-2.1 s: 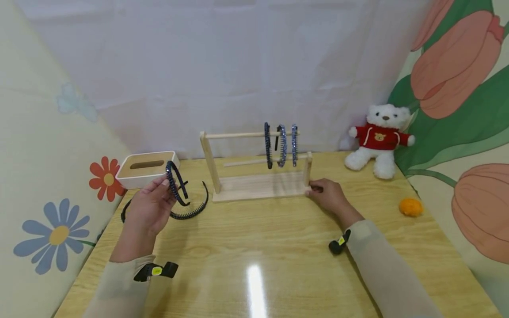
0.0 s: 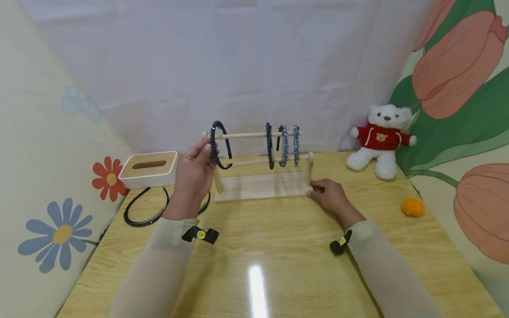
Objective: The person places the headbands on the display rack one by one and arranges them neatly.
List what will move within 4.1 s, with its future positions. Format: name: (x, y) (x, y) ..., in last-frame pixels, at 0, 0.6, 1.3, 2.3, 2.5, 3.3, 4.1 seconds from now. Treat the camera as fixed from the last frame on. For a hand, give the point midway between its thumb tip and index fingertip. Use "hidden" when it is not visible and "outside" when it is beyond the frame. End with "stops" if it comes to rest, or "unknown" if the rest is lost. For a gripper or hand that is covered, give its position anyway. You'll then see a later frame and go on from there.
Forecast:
dark beaded headband: (220, 145) (225, 149) (244, 149) (257, 146) stops
left hand: (196, 141) (202, 147) (224, 151) (239, 150) stops

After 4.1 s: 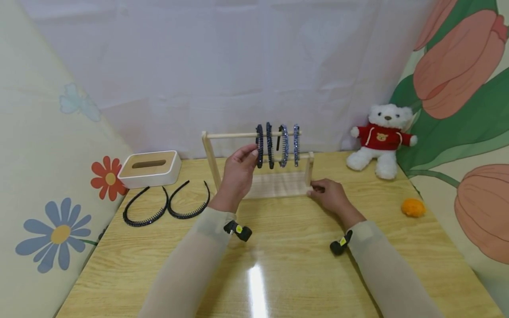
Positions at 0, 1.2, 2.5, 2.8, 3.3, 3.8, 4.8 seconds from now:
dark beaded headband: (189, 201) (189, 201) (189, 201) (189, 201) (188, 204) (185, 205) (160, 197)
left hand: (242, 148) (242, 149) (189, 198) (178, 208) (165, 216) (167, 214) (162, 178)

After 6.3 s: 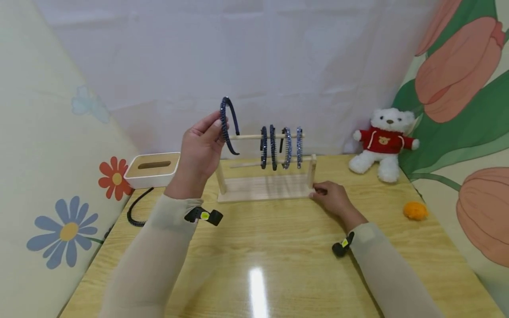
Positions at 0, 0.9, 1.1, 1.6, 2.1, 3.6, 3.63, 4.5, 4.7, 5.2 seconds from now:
dark beaded headband: (228, 125) (247, 149) stops
left hand: (206, 116) (225, 142) (228, 144) (231, 144) (233, 144) (233, 144) (233, 144) (221, 156) (217, 174) (183, 207)

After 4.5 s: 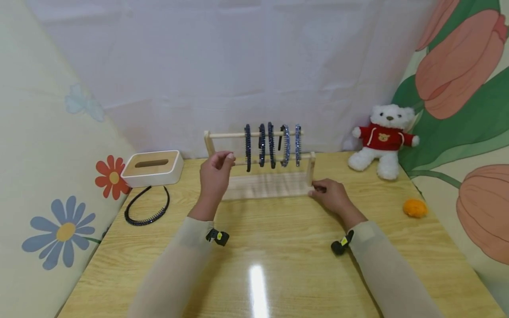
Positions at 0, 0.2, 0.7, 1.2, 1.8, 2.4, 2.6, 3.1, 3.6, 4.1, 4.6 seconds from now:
dark beaded headband: (147, 207) (147, 207) (147, 207) (147, 207) (147, 207) (186, 198) (186, 197) (180, 185) (192, 157) (208, 126) (220, 127)
left hand: (219, 155) (215, 173) (181, 206) (137, 214) (131, 221) (169, 203) (171, 191) (164, 176) (168, 151) (184, 119) (197, 115)

